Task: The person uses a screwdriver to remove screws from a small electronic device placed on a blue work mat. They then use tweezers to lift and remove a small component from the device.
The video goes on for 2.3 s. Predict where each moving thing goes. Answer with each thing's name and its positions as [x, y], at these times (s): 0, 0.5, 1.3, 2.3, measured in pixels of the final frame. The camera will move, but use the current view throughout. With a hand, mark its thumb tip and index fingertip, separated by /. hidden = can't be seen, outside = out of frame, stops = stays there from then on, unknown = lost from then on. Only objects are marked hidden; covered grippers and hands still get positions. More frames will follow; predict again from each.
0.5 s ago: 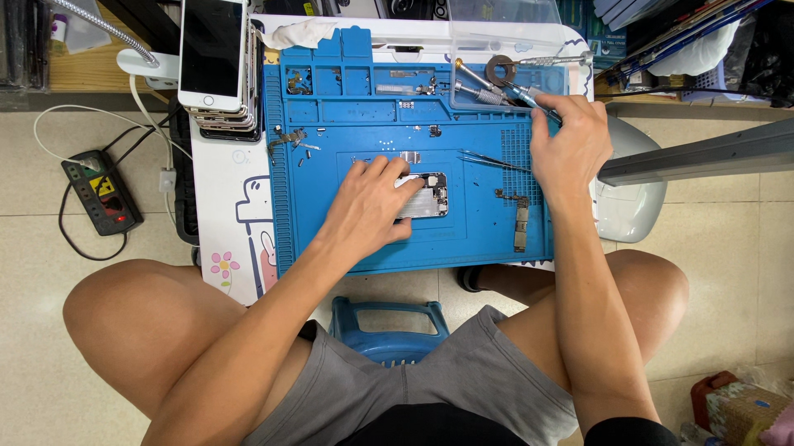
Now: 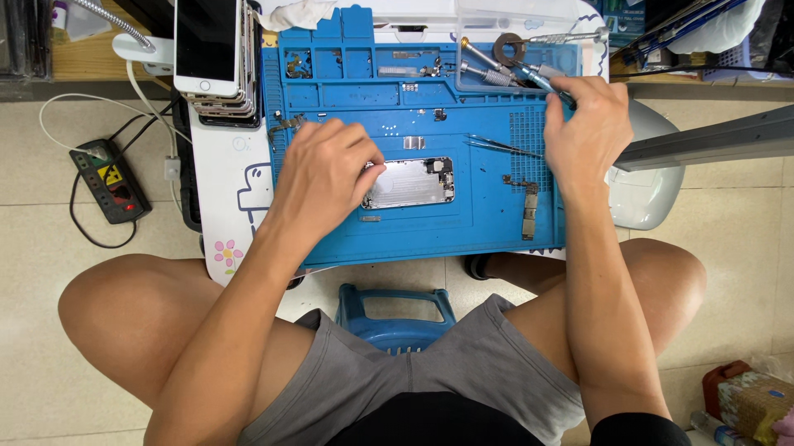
small metal phone component: [371, 219] hidden hidden [429, 200]
left hand: [379, 165]/[374, 165] [370, 213]/[368, 209] [360, 206]/[359, 223] [419, 198]/[423, 201]
right hand: [557, 94]/[552, 82] [561, 94]/[559, 80] [561, 100]/[573, 89] [442, 188]/[436, 200]

